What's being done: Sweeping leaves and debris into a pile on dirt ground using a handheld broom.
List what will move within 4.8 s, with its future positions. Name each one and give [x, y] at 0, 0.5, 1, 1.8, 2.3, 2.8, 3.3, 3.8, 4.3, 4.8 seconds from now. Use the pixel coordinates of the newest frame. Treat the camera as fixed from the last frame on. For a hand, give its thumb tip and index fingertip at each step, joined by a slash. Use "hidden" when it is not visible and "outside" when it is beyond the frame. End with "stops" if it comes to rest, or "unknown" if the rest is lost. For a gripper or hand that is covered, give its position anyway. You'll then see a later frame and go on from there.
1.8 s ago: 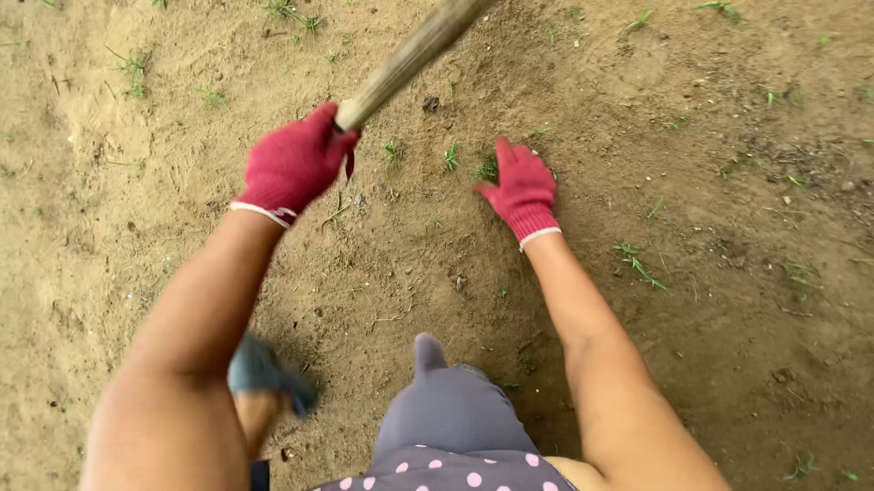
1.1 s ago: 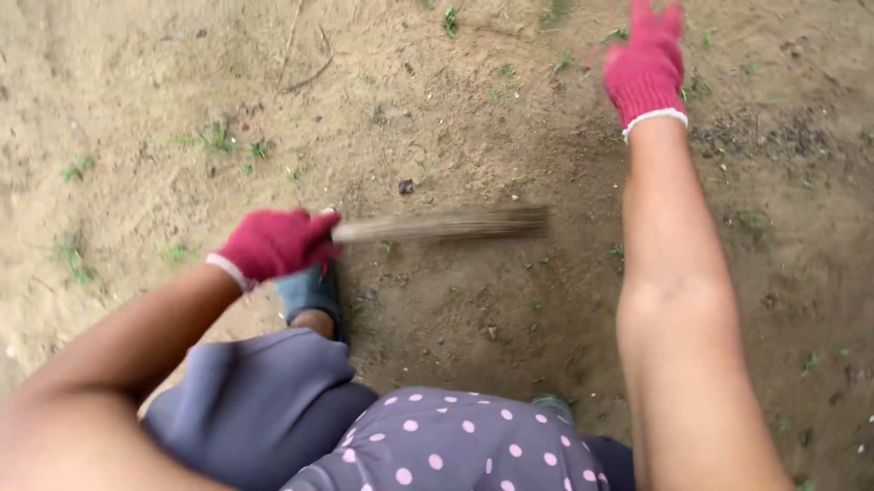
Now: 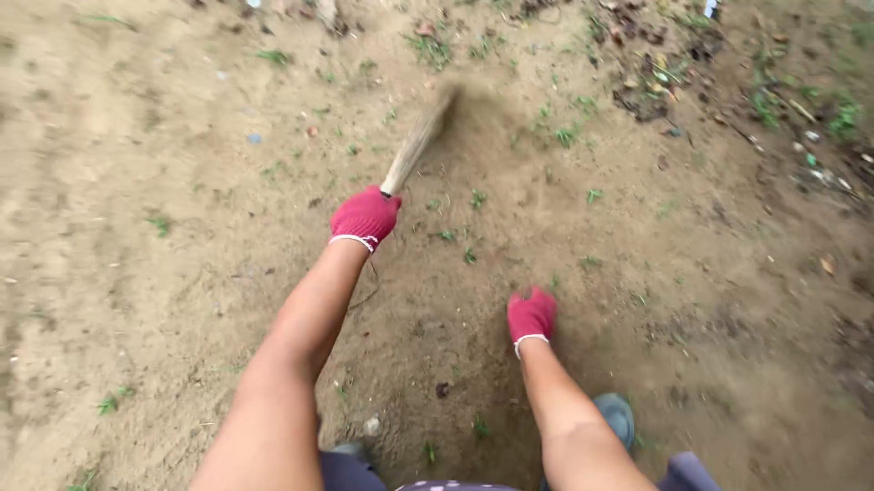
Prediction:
handheld stick broom: [410, 153] [670, 183] [672, 80] [674, 59] [669, 17] outside outside outside outside [855, 132]
left hand: [402, 209]/[385, 212] [626, 232]/[625, 211] [655, 138]/[646, 117] [636, 75]/[629, 77] [632, 43]/[637, 37] outside [678, 118]/[661, 120] [682, 139]/[666, 141] [676, 137]/[660, 143] [689, 136]/[668, 138]
right hand: [517, 297]/[537, 290] [709, 185]/[716, 191] [710, 265]/[727, 269] [621, 233]/[642, 221] [609, 201]/[617, 208] [708, 4]/[698, 15] [845, 246]/[872, 247] outside outside [818, 171]/[840, 149]

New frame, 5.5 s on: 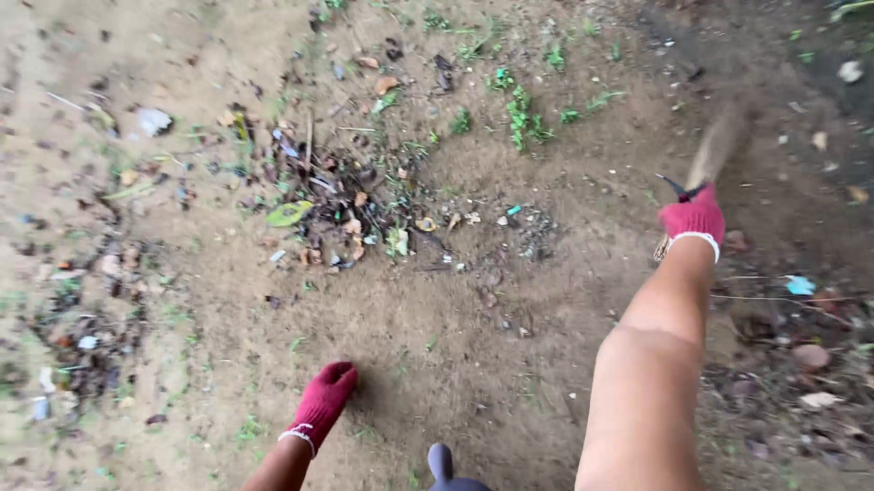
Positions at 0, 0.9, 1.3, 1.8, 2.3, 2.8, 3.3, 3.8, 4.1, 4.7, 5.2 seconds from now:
handheld stick broom: [705, 166] [394, 285] [405, 330] [345, 294] [310, 256] [341, 233] [499, 238] [394, 231] [265, 258] [192, 212] [213, 184]
left hand: [354, 372]/[351, 366] [433, 373]/[430, 357] [389, 407]/[377, 378] [353, 365]/[350, 354] [341, 306]/[342, 306] [382, 278]/[381, 278] [493, 303]/[477, 279] [393, 296]/[377, 283] [270, 309]/[260, 312] [239, 241]/[245, 246] [244, 220]/[256, 223]
right hand: [665, 213]/[696, 186] [443, 378]/[424, 369] [561, 360]/[575, 348] [491, 368]/[505, 334] [482, 369]/[497, 335] [478, 369]/[493, 334] [479, 375]/[497, 339] [488, 372]/[502, 336] [494, 369]/[507, 335] [454, 324]/[461, 283] [275, 235]/[292, 190]

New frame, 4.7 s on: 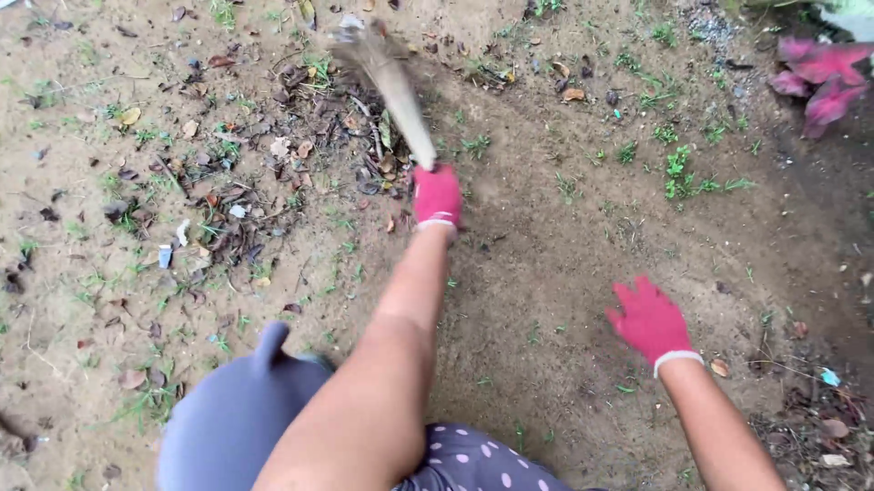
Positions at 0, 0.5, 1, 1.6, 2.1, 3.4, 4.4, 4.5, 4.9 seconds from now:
handheld stick broom: [407, 120] [429, 103] [540, 133] [622, 124] [639, 134] [625, 60] [540, 142] [534, 130] [530, 129]
left hand: [441, 164]/[430, 170] [460, 148]/[448, 155] [516, 176]/[499, 168] [605, 166]/[582, 162] [620, 178]/[600, 167] [619, 102]/[593, 99] [555, 190]/[537, 194] [553, 183]/[531, 181] [550, 181]/[533, 186]
right hand: [606, 309]/[618, 278] [581, 178]/[592, 146] [607, 243]/[615, 235] [577, 203]/[573, 205] [675, 166]/[670, 168] [649, 110]/[645, 117] [677, 185]/[676, 185] [673, 186]/[672, 188] [639, 158]/[644, 142]

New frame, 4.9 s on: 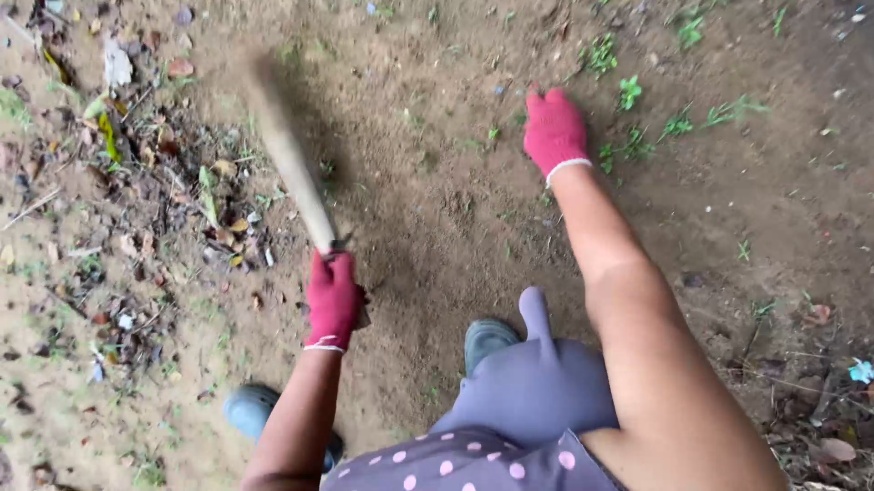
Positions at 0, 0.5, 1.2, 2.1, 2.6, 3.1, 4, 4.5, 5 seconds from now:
handheld stick broom: [300, 184] [418, 172] [426, 179] [455, 127] [453, 193] [310, 177] [423, 166] [499, 150] [591, 118]
left hand: [346, 255]/[341, 253] [420, 259]/[404, 238] [424, 261]/[413, 239] [459, 224]/[437, 198] [409, 277]/[397, 260] [349, 249]/[338, 234] [418, 243]/[404, 230] [454, 234]/[437, 203] [582, 220]/[558, 185]
right hand: [526, 129]/[531, 99] [611, 122]/[607, 102] [659, 129]/[679, 117] [732, 118]/[735, 121] [620, 157]/[627, 149] [474, 177]/[476, 141] [644, 188]/[660, 176] [602, 171]/[597, 168] [596, 196]/[556, 191]

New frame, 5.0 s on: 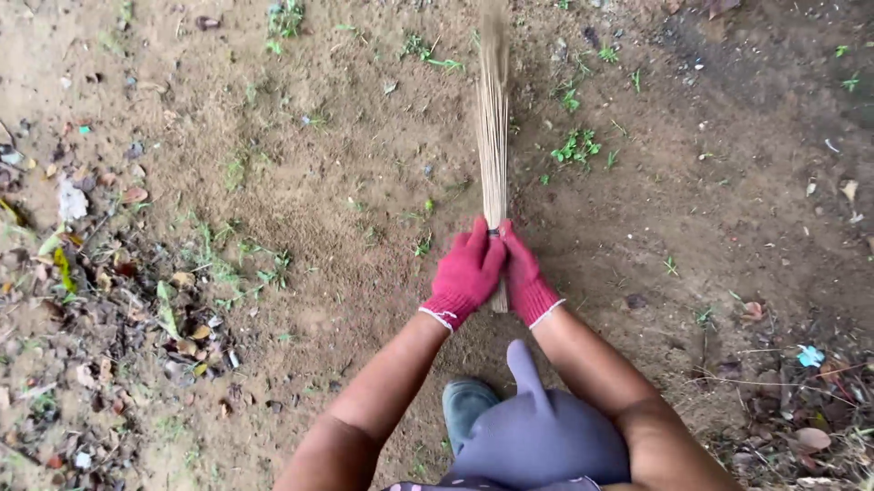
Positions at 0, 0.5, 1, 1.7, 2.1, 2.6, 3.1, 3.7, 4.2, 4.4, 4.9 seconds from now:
handheld stick broom: [493, 157] [474, 165] [524, 3] [357, 71] [287, 139] [236, 115] outside outside outside outside outside
left hand: [501, 243]/[479, 216] [419, 272]/[404, 254] [363, 267]/[352, 253] [358, 259]/[350, 246] [271, 254]/[266, 239] [197, 192]/[208, 189] [221, 181]/[229, 167] [311, 184]/[310, 174] [308, 160]/[306, 155] [297, 159]/[296, 155] [277, 161]/[274, 158]
right hand: [515, 220]/[480, 221] [494, 232]/[511, 191] [537, 85]/[557, 34] [411, 117]/[393, 74] [347, 195]/[325, 151] [270, 187]/[278, 144] [431, 94]/[456, 56] [508, 55]/outside outside outside outside

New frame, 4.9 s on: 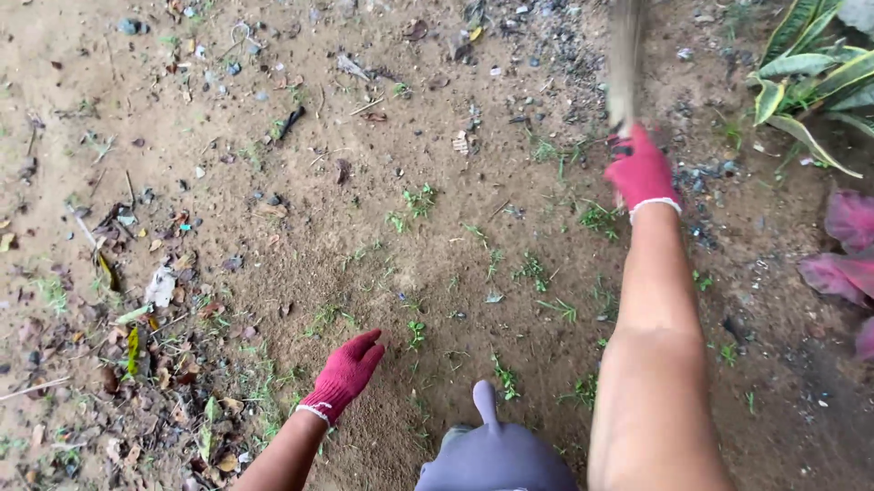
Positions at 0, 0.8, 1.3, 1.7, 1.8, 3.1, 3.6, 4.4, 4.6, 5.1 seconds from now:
handheld stick broom: [623, 85] [487, 97] [506, 60] [440, 31] [419, 47] [504, 171] [361, 265] [259, 338] [170, 370] [184, 485]
left hand: [382, 352]/[378, 335] [378, 303]/[358, 283] [366, 283]/[330, 270] [365, 280]/[329, 267] [364, 278]/[328, 266] [358, 290]/[329, 274] [428, 336]/[418, 330] [289, 391]/[288, 402] [191, 443]/[190, 443] outside
right hand: [601, 177]/[616, 137] [530, 172]/[531, 116] [525, 146]/[522, 97] [462, 107]/[453, 66] [453, 106]/[446, 72] [521, 267]/[518, 217] [471, 315]/[472, 279] [474, 266]/[475, 244] [402, 279]/[406, 249] [177, 348]/[176, 349]

